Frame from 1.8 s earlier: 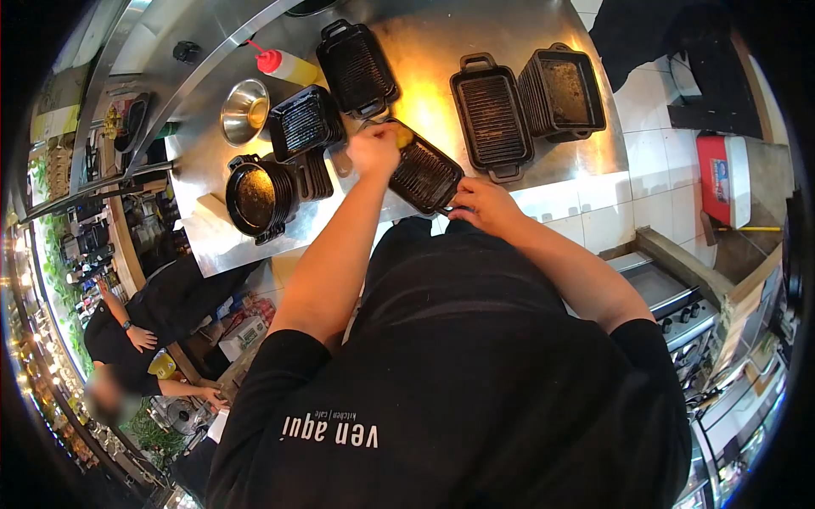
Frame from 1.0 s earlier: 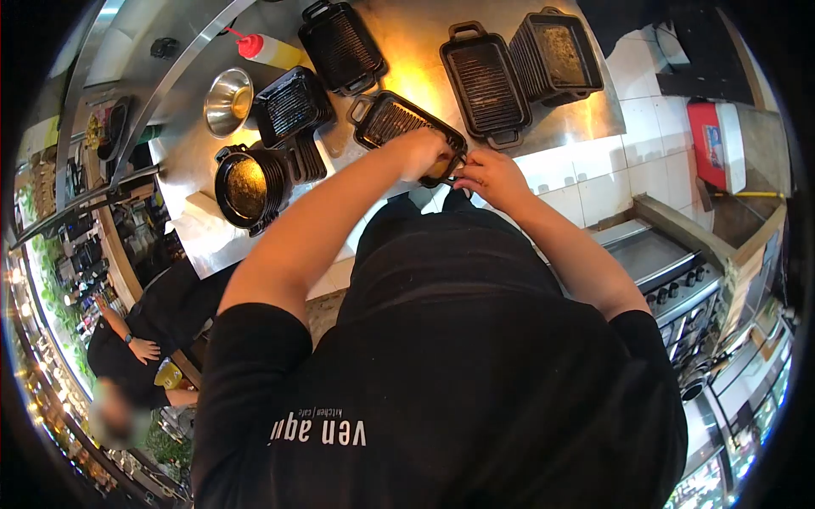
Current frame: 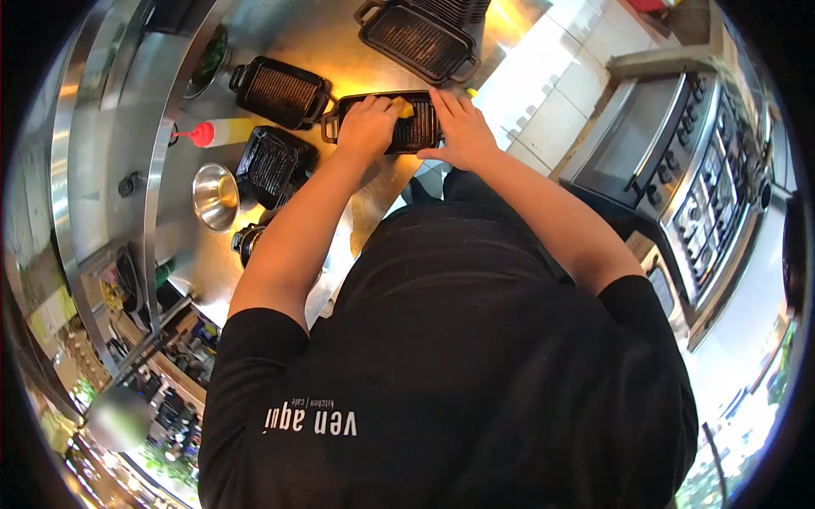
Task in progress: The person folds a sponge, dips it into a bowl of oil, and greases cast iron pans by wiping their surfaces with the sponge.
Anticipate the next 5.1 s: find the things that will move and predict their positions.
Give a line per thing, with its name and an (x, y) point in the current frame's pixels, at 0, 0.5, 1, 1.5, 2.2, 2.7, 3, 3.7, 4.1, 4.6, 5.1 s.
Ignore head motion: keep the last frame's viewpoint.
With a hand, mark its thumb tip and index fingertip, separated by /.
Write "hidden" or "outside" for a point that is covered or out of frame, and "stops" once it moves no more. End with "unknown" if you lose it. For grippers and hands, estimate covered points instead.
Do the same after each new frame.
yellow sponge: (404, 108) (399, 113) (375, 113) (371, 132) (362, 140) (355, 146) (350, 150) hidden hidden (416, 98) (387, 115)
left hand: (390, 118)/(400, 103) (390, 113)/(397, 114) (359, 111)/(373, 107) (359, 133)/(369, 128) (353, 127)/(347, 126) (351, 132)/(349, 132) (343, 150)/(334, 144) (350, 135)/(344, 139) (382, 151)/(378, 152) (416, 108)/(414, 108) (379, 122)/(387, 117)
right hand: (423, 153)/(437, 86) (423, 153)/(437, 89) (423, 153)/(437, 88) (423, 153)/(435, 88) (422, 153)/(433, 88) (420, 153)/(429, 90) (420, 151)/(430, 89) (421, 153)/(431, 92) (420, 153)/(428, 91) (438, 143)/(436, 97) (440, 141)/(436, 104)

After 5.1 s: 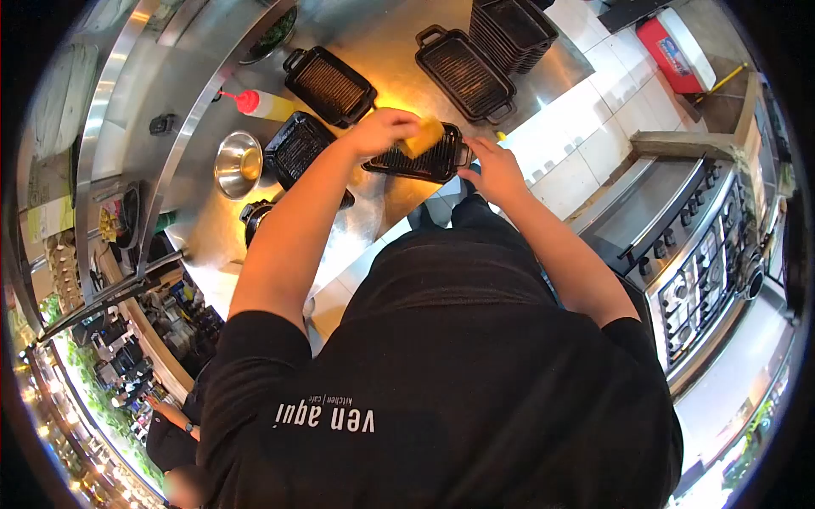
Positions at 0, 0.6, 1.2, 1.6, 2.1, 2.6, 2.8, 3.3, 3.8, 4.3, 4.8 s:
black rectangular cast iron grill pan: (414, 150) (415, 147) (411, 152) (407, 155) (420, 139) (389, 128) (373, 133) (380, 80) (410, 58) (423, 47) (407, 59)
yellow sponge: (422, 136) (382, 118) (401, 142) (415, 159) (269, 168) (142, 200) (179, 189) (336, 102) (371, 56) (427, 14) (477, 30)
left hand: (412, 140)/(420, 138) (375, 123)/(378, 115) (394, 176)/(390, 178) (405, 161)/(406, 153) (253, 174)/(251, 164) (126, 237)/(113, 193) (148, 223)/(131, 192) (316, 115)/(325, 98) (350, 65)/(354, 51) (401, 25)/(406, 3) (460, 52)/(462, 30)
right hand: (462, 172)/(468, 138) (457, 171)/(466, 135) (455, 169)/(465, 136) (457, 151)/(456, 152) (503, 186)/(507, 168) (526, 225)/(559, 209) (509, 233)/(540, 223) (489, 167)/(512, 157) (516, 115)/(530, 104) (526, 89)/(534, 78) (518, 92)/(526, 78)

